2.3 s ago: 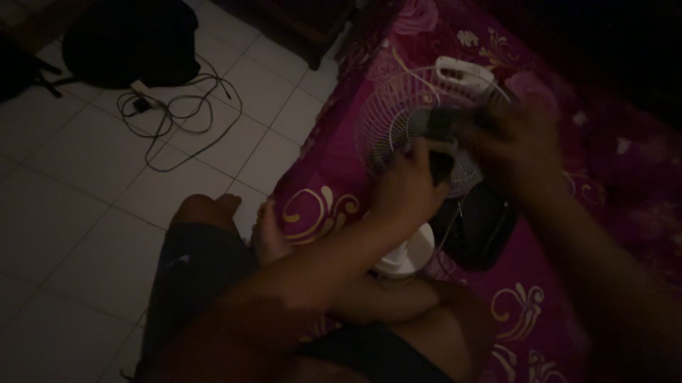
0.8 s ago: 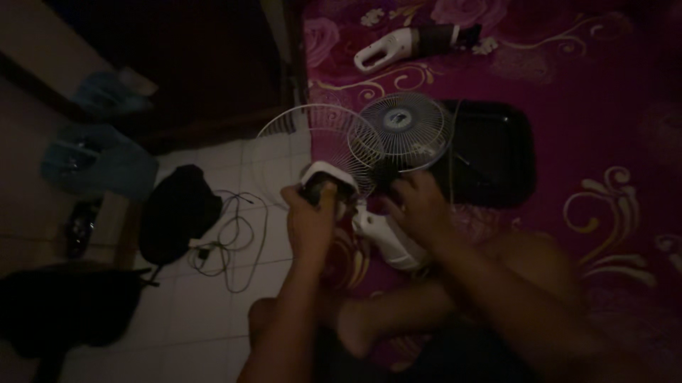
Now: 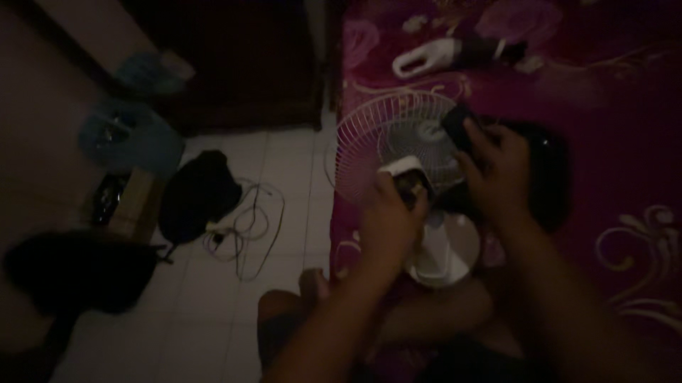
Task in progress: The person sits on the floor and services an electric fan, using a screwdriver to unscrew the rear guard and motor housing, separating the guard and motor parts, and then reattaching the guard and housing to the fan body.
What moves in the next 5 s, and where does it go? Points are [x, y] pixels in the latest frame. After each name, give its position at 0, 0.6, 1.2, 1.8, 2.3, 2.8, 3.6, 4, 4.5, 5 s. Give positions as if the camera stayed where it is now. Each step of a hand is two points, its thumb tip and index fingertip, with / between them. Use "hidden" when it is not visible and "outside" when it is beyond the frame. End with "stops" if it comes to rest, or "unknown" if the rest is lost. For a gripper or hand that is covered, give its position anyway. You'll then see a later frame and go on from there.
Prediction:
white electric fan with rear wire guard: [408, 181] [412, 181] [429, 178] [407, 182] [409, 179] [404, 173] [425, 165] [405, 180] [412, 176] [376, 180]
black cleaning brush: [459, 128] [425, 116] [431, 102] [446, 194] [424, 193] [441, 171] [388, 209] [379, 170] [426, 133] [457, 175]
left hand: [423, 190]/[389, 175] [429, 196]/[396, 175] [444, 193]/[411, 167] [416, 215]/[382, 161] [374, 155]/[328, 119] [374, 162]/[343, 159] [368, 128]/[374, 139] [344, 131]/[370, 140] [339, 157]/[339, 173] [296, 170]/[304, 183]
right hand: [455, 154]/[461, 119] [429, 145]/[413, 122] [445, 126]/[424, 113] [448, 223]/[449, 193] [437, 214]/[430, 188] [446, 198]/[446, 170] [376, 236]/[384, 208] [424, 182]/[385, 170] [445, 161]/[440, 131] [442, 203]/[454, 179]

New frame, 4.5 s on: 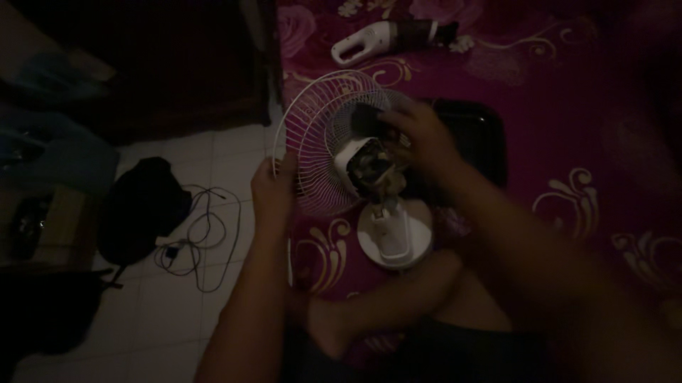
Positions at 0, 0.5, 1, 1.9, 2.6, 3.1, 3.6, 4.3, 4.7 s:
white electric fan with rear wire guard: [364, 165] [329, 174] [329, 184] [299, 206] [324, 191] [339, 187] [327, 196] [314, 209] [318, 207]
black cleaning brush: [373, 120] [419, 153] [385, 166] [485, 148] [464, 159] stops
small dark screwdriver: hidden hidden hidden hidden hidden hidden hidden [434, 177] [373, 216]
left hand: [288, 154]/[291, 170] [244, 173]/[255, 185] [242, 189]/[257, 199] [205, 220]/[225, 225] [235, 190]/[241, 191] [253, 178]/[263, 177] [305, 198]/[244, 218] [290, 221]/[316, 220] [293, 219]/[321, 216]
right hand: [395, 147]/[386, 117] [398, 188]/[406, 163] [382, 199]/[385, 175] [463, 157]/[478, 148] [466, 174]/[469, 176] [472, 178]/[480, 179] [468, 174]/[474, 178] [429, 190]/[430, 177] [364, 221]/[361, 208]

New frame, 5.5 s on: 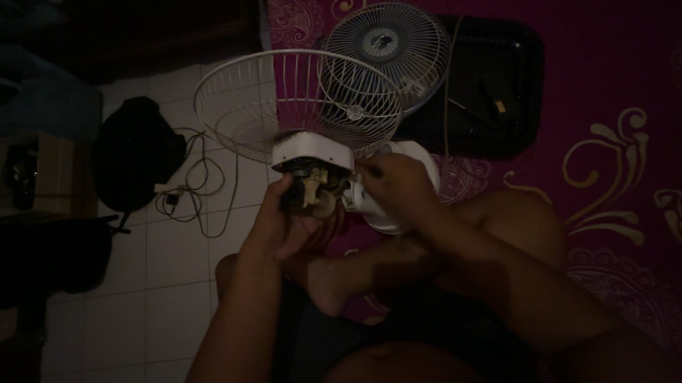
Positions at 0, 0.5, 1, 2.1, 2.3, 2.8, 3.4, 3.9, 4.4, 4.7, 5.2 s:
white electric fan with rear wire guard: [313, 160] [314, 160] [314, 159] [310, 160] [309, 160] [312, 159] [313, 159] [304, 165] [290, 180] [293, 179] [295, 176]
small dark screwdriver: [371, 168] [375, 173] [375, 171] [376, 170] [371, 169] [370, 171] [364, 172] [372, 172] [346, 181] stops
left hand: [287, 173]/[320, 168] [288, 172]/[323, 167] [289, 171]/[325, 166] [284, 174]/[318, 169] [284, 175]/[317, 169] [286, 174]/[319, 168] [287, 175]/[319, 170] [278, 185]/[310, 176] [254, 200]/[291, 190] [260, 200]/[300, 191] [264, 196]/[298, 191]
right hand: [362, 177]/[361, 167] [365, 177]/[364, 161] [365, 177]/[365, 162] [364, 176]/[362, 164] [359, 178]/[360, 166] [363, 181]/[362, 164] [362, 179]/[361, 168] [364, 179]/[361, 164] [346, 191]/[341, 175] [351, 193]/[345, 175] [345, 191]/[346, 179]

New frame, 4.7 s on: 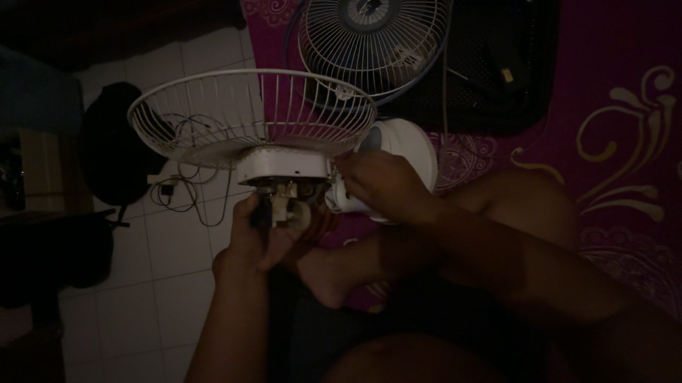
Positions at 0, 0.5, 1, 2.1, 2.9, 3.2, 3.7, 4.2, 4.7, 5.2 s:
white electric fan with rear wire guard: [286, 168] [288, 165] [290, 167] [277, 187] [287, 181] [294, 179] [304, 170] [306, 166] [302, 169] [302, 156]
small dark screwdriver: [344, 165] [347, 166] [348, 166] [333, 177] [344, 175] [349, 171] [359, 160] [360, 159] hidden hidden
black-handled screwdriver: [471, 84] [471, 84] [471, 84] [471, 84] [471, 84] [471, 84] [471, 84] [471, 84] [471, 84] [484, 79]
left hand: [252, 194]/[295, 180] [256, 189]/[292, 180] [257, 189]/[297, 175] [241, 217]/[280, 200] [255, 207]/[293, 189] [264, 202]/[301, 185] [279, 192]/[320, 176] [280, 190]/[321, 172] [275, 191]/[310, 176] [249, 207]/[296, 175]
right hand: [348, 179]/[341, 161] [342, 178]/[342, 165] [346, 177]/[340, 160] [338, 186]/[331, 173] [348, 185]/[343, 173] [351, 187]/[347, 172] [379, 183]/[362, 165] [370, 177]/[365, 164] [421, 116]/[427, 100] [495, 74]/[500, 66]

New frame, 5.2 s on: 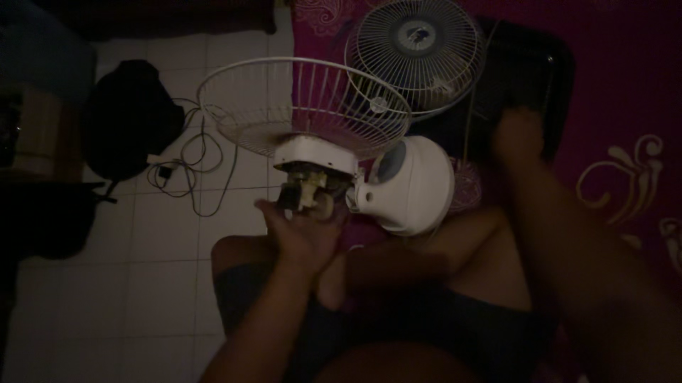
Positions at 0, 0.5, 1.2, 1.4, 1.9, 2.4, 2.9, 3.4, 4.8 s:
white electric fan with rear wire guard: [317, 160] [283, 181] [317, 173] [316, 169] [317, 159] [330, 130] [329, 126] [332, 125] [340, 128]
black-handled screwdriver: [492, 120] [446, 168] [392, 182] [385, 182] [386, 175] [397, 151] [402, 144] [399, 155] [413, 159]
left hand: [258, 200]/[306, 177] [339, 182]/[341, 194] [367, 186]/[370, 205] [364, 183]/[367, 203] [366, 177]/[368, 197] [377, 160]/[364, 183] [374, 155]/[369, 179] [377, 154]/[368, 170] [388, 161]/[370, 175]
right hand: [500, 118]/[506, 113] [466, 178]/[444, 153] [417, 193]/[402, 175] [410, 192]/[392, 172] [407, 180]/[390, 159] [410, 156]/[407, 141] [406, 147]/[404, 132] [403, 163]/[402, 136] [441, 168]/[420, 131]

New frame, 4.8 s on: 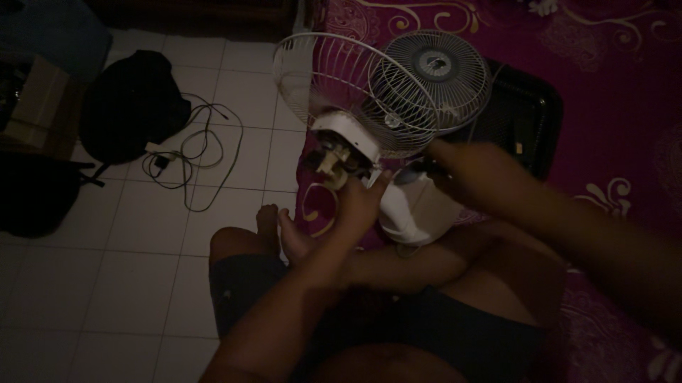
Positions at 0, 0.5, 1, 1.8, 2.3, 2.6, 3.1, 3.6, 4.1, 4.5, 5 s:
white electric fan with rear wire guard: [347, 138] [351, 137] [352, 136] [361, 135] [362, 135] [367, 131] [376, 129] [375, 131] [379, 130] stops
black-handled screwdriver: [421, 167] [422, 166] [424, 168] [432, 164] [432, 164] [438, 169] [446, 170] [445, 170] [450, 172] [452, 167] [447, 162]
left hand: [389, 174]/[369, 186] [393, 173]/[378, 174] [392, 172]/[375, 171] [400, 169]/[382, 178] [402, 172]/[382, 166] [408, 175]/[388, 191] [411, 171]/[392, 183] [412, 173]/[395, 179] [416, 173]/[399, 177] [420, 170]/[402, 172] [419, 172]/[397, 167]
right hand: [440, 184]/[423, 149] [439, 177]/[433, 159] [440, 184]/[438, 161] [439, 160]/[449, 156] [446, 178]/[449, 162] [436, 183]/[442, 141] [444, 180]/[455, 167] [452, 167]/[462, 185] [461, 164]/[469, 189] [460, 180]/[474, 171] [470, 183]/[457, 163]

